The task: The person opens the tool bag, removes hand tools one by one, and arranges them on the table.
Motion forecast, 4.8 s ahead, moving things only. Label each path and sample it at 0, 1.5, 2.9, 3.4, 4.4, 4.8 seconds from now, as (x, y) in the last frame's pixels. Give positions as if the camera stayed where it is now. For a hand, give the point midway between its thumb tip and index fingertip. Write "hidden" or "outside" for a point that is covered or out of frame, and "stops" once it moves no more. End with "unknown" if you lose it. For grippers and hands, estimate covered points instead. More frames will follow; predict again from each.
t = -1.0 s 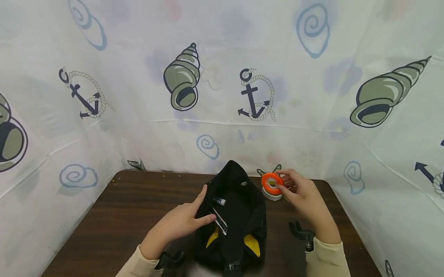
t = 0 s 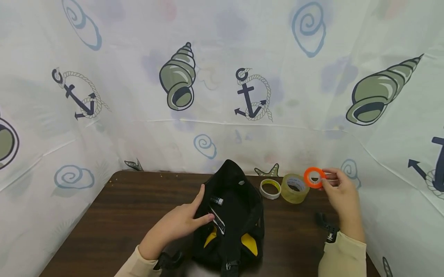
orange tape roll: (314, 178) (322, 192) (315, 196) stops
right hand: (315, 173) (322, 191) (323, 195) (329, 196) (235, 185) (212, 192)

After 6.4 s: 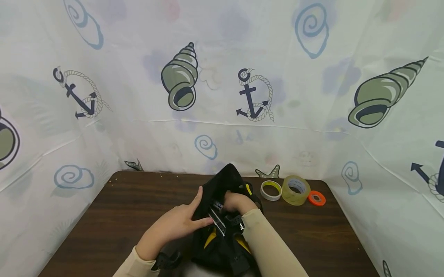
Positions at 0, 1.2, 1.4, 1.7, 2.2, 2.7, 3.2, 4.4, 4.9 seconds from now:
blue and white glue stick: (218, 205) (227, 197) (228, 194) (235, 192) (249, 204) (269, 207) (281, 217) (284, 216) (279, 214)
right hand: (218, 207) (222, 192) (223, 187) (231, 180) (244, 190) (265, 193) (274, 206) (275, 208) (270, 209)

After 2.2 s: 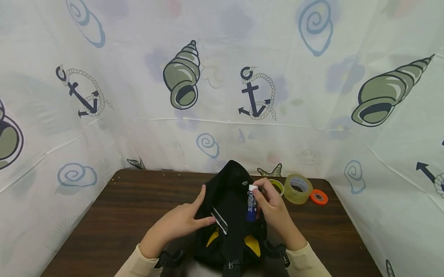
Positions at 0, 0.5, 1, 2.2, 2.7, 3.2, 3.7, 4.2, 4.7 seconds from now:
blue and white glue stick: (252, 203) (271, 206) (283, 216) (286, 215) (281, 213) stops
right hand: (247, 189) (267, 192) (276, 205) (277, 207) (272, 207) (272, 207) (271, 208) (274, 203) (275, 200)

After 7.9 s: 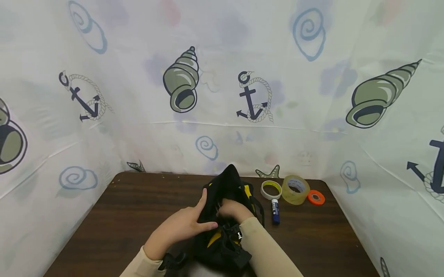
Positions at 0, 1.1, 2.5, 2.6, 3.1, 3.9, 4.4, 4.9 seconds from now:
black and white utility knife: hidden (251, 198) (312, 211) (311, 213) (302, 220) (298, 223) (299, 224) (298, 230)

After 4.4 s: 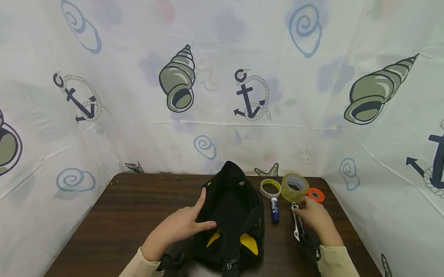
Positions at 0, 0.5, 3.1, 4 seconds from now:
right hand: (290, 207) (257, 200) (212, 219) unknown

